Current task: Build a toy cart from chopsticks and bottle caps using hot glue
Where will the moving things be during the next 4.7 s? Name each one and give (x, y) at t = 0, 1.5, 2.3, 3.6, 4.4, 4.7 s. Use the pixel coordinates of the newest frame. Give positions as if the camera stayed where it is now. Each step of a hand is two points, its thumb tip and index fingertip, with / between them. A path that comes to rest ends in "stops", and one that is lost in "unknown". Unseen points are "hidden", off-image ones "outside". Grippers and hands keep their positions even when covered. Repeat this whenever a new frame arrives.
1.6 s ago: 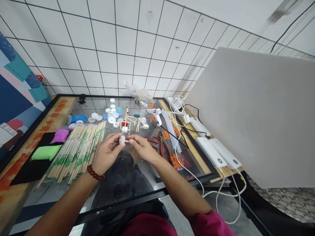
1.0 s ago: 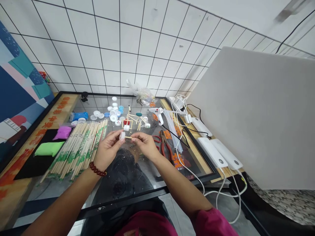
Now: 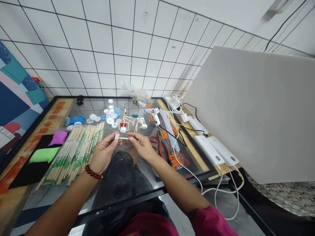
translucent white bottle cap: (117, 138) (112, 133) (120, 140) (118, 139) (118, 138) (123, 137)
short chopstick piece: (124, 138) (113, 143) (123, 149) (123, 146) (125, 143) (130, 140)
left hand: (118, 139)/(119, 132) (111, 135)/(112, 132) (120, 141)/(119, 136) (119, 140)/(117, 136) (120, 138)/(118, 135) (126, 139)/(123, 133)
right hand: (131, 137)/(127, 136) (121, 147)/(121, 150) (146, 131)/(146, 124) (146, 128)/(146, 118) (142, 129)/(145, 118) (131, 142)/(130, 141)

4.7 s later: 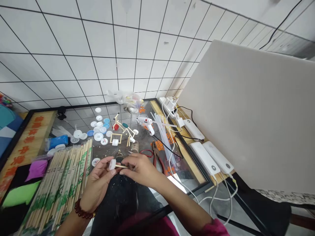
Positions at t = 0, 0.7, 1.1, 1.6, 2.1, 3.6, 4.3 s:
translucent white bottle cap: (112, 165) (102, 173) (103, 172) (108, 173) (109, 172) hidden (102, 179)
short chopstick piece: (121, 167) (140, 136) (138, 137) (138, 137) (143, 137) (114, 142) (110, 136)
white hot glue gun: (146, 123) (146, 123) (146, 123) (146, 123) (146, 123) (145, 121) (137, 143)
left hand: (116, 168)/(113, 157) (105, 180)/(102, 168) (105, 180)/(101, 167) (110, 180)/(107, 170) (111, 179)/(108, 170) (117, 149)/(118, 147) (108, 142)/(111, 137)
right hand: (122, 170)/(121, 167) (137, 137)/(139, 135) (135, 139)/(137, 134) (135, 138)/(138, 132) (139, 142)/(139, 134) (144, 126)/(147, 123) (134, 150)/(131, 146)

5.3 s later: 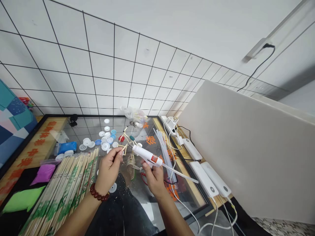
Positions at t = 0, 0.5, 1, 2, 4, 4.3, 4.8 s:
short chopstick piece: (124, 149) (123, 148) (124, 148) (124, 149) (121, 146) (120, 146) (126, 155)
white hot glue gun: (147, 156) (147, 156) (146, 157) (148, 157) (152, 134) (151, 136) (152, 138)
left hand: (122, 151)/(125, 151) (123, 152)/(123, 151) (123, 151)/(123, 151) (122, 150)/(124, 152) (119, 150)/(119, 151) (118, 149)/(118, 151) (129, 155)/(129, 153)
right hand: (144, 162)/(141, 159) (144, 163)/(142, 159) (144, 164)/(142, 162) (144, 164)/(142, 161) (149, 139)/(149, 135) (149, 139)/(150, 136) (130, 166)/(130, 157)

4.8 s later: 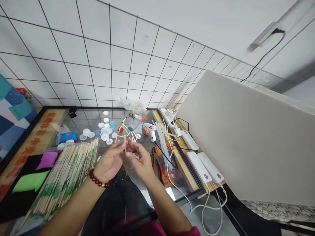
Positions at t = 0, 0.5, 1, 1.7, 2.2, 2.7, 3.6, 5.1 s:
translucent white bottle cap: (113, 173) (113, 173) (108, 163) (110, 164) (110, 164) (111, 167) (110, 170) (109, 169)
short chopstick piece: (125, 144) (139, 146) (122, 159) (118, 166) (117, 166) (119, 166) (119, 169) (118, 166)
left hand: (127, 144)/(127, 142) (115, 177)/(117, 165) (110, 166)/(110, 157) (111, 169)/(111, 158) (112, 168)/(112, 158) (116, 172)/(114, 161) (114, 174)/(114, 165) (109, 172)/(111, 165)
right hand: (129, 153)/(129, 145) (137, 151)/(135, 149) (131, 162)/(125, 159) (125, 167)/(120, 165) (126, 169)/(120, 166) (123, 166)/(119, 168) (119, 168)/(116, 169) (129, 160)/(132, 148)

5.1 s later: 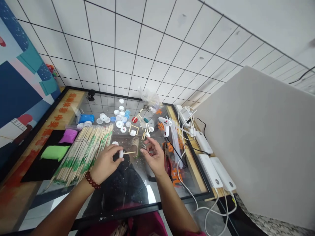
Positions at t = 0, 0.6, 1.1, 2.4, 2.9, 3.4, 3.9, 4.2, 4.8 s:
white hot glue gun: (165, 123) (165, 123) (165, 123) (165, 123) (165, 123) (169, 122) (152, 151) (142, 156) (142, 155)
translucent white bottle cap: hidden hidden (107, 119) (121, 131) (117, 128) (122, 136) (118, 139) stops
left hand: (121, 157)/(123, 150) (114, 148)/(116, 142) (103, 118)/(106, 115) (125, 134)/(126, 130) (118, 131)/(120, 122) (125, 139)/(126, 130) (117, 138)/(121, 135) (117, 140)/(120, 135) (117, 142)/(119, 136)
right hand: (142, 149)/(146, 138) (153, 145)/(153, 140) (151, 146)/(149, 143) (139, 153)/(135, 150) (165, 136)/(168, 132) (166, 126)/(167, 124) (150, 157)/(148, 150) (142, 162)/(141, 154) (142, 163)/(141, 154)

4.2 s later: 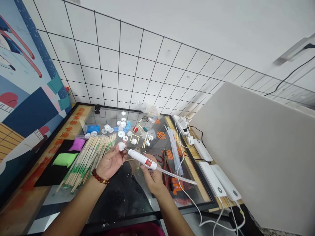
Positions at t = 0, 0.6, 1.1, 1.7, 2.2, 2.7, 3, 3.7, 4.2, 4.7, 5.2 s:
white hot glue gun: (143, 160) (142, 159) (141, 159) (141, 160) (142, 158) (143, 160) (144, 159) (151, 159) (139, 160) stops
left hand: (120, 145)/(123, 142) (121, 147)/(122, 142) (119, 147)/(120, 142) (119, 147)/(120, 142) (120, 150)/(120, 143) (120, 151)/(120, 144) (121, 151)/(121, 144) (120, 148)/(116, 141) (118, 150)/(121, 143) (120, 153)/(125, 146) (121, 152)/(127, 145)

